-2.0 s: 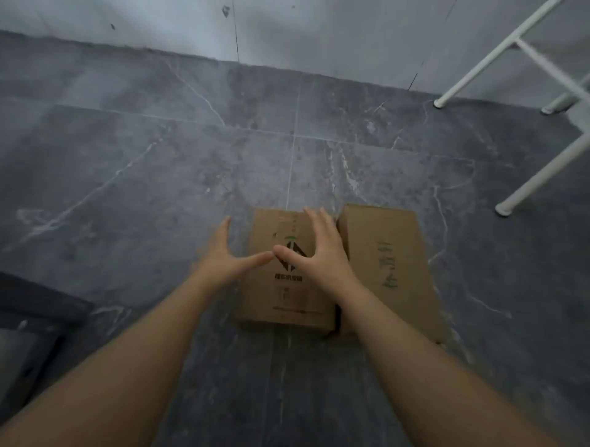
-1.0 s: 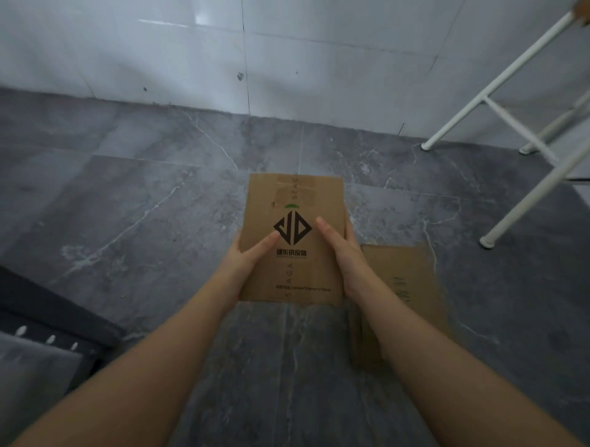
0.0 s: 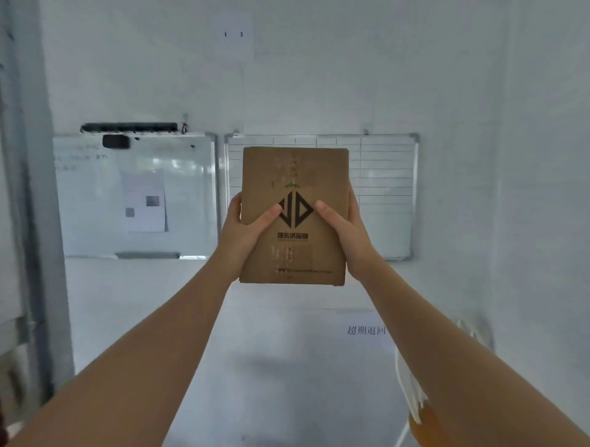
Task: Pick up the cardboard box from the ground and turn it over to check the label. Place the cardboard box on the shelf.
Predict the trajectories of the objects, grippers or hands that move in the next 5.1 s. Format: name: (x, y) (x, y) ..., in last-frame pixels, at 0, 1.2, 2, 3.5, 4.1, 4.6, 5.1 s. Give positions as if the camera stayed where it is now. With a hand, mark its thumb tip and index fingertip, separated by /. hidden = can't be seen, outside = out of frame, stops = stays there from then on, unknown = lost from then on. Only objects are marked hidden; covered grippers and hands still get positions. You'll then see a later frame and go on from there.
cardboard box with black logo and green print: (294, 216) (282, 210) (286, 210) (247, 222) hidden hidden hidden
left hand: (277, 205)/(251, 189) (299, 204)/(259, 180) (317, 206)/(246, 189) (195, 208)/(203, 196) unknown
right hand: (312, 205)/(338, 179) (297, 187)/(314, 163) (310, 168)/(317, 163) (279, 228)/(283, 201) unknown

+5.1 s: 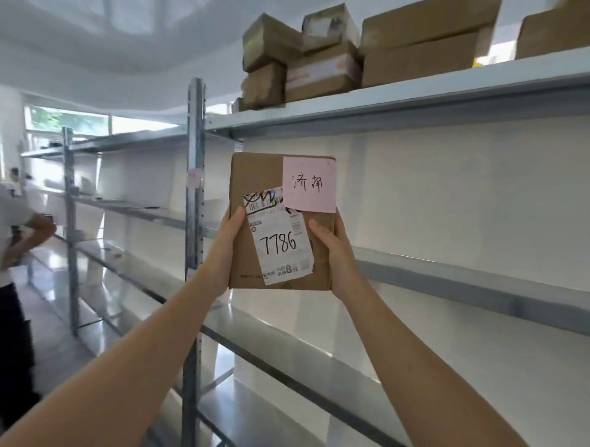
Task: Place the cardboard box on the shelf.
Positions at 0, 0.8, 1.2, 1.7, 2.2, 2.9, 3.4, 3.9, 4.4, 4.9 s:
cardboard box with black logo and green print: (282, 221) (210, 200) (216, 198) (209, 202) (212, 212) (225, 214) (223, 214) (221, 211) (221, 211) hidden
left hand: (244, 208)/(258, 210) (190, 195)/(203, 199) (205, 192)/(213, 197) (208, 194)/(208, 189) (210, 200)/(213, 203) (224, 200)/(228, 205) (229, 219)/(230, 203) (230, 208)/(229, 195) (279, 203)/(280, 182) (374, 220)/(379, 196)
right hand: (303, 223)/(316, 202) (228, 202)/(240, 189) (237, 194)/(239, 190) (235, 195)/(231, 198) (239, 201)/(238, 207) (225, 203)/(233, 208) (246, 214)/(255, 205) (247, 209)/(260, 199) (299, 203)/(317, 186) (429, 228)/(470, 201)

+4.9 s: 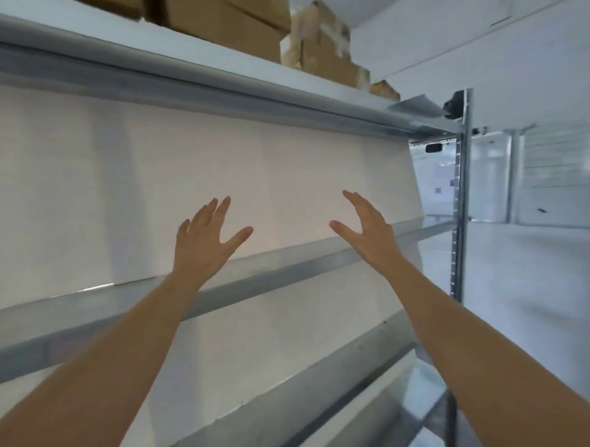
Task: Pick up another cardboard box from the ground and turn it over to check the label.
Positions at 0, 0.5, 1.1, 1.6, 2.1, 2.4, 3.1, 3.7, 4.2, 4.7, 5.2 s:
left hand: (248, 225)/(226, 195) (436, 228)/(412, 203) (581, 231)/(556, 211) outside outside outside outside outside outside outside outside
right hand: (331, 218)/(344, 189) (543, 220)/(556, 187) outside outside outside outside outside outside outside outside outside

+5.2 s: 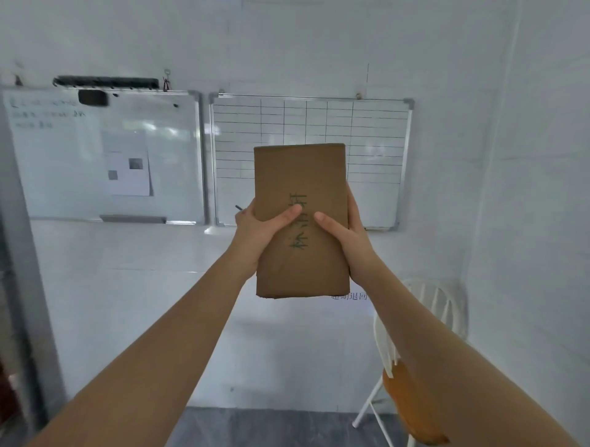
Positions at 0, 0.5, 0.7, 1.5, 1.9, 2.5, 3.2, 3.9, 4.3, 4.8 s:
long cardboard box with green handwriting: (301, 221) (302, 205) (294, 200) (328, 197) (326, 198) (320, 193) (328, 197) (328, 201) (310, 201) (280, 195)
left hand: (309, 206)/(284, 195) (301, 185)/(253, 154) (334, 189)/(240, 162) (302, 177)/(275, 148) (282, 180)/(276, 165) (354, 206)/(257, 165) (308, 183)/(271, 165) (291, 189)/(281, 173) (275, 190)/(283, 179) (251, 182)/(253, 171)
right hand: (312, 216)/(338, 181) (339, 171)/(338, 161) (340, 167)/(341, 144) (348, 189)/(352, 176) (348, 191)/(367, 163) (374, 164)/(357, 153) (357, 199)/(387, 170) (347, 212)/(344, 187) (339, 197)/(332, 178) (309, 186)/(303, 170)

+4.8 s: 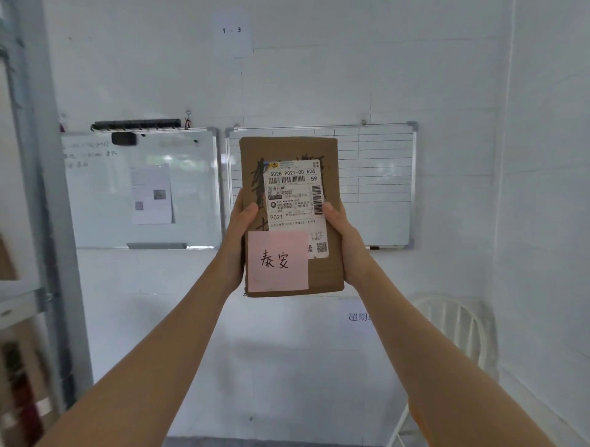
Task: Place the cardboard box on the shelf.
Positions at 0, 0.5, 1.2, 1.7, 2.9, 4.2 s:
long cardboard box with green handwriting: (292, 217) (255, 234) hidden hidden hidden hidden
left hand: (267, 207)/(268, 197) (218, 227)/(219, 217) unknown
right hand: (318, 208)/(313, 194) (288, 221)/(276, 198) unknown

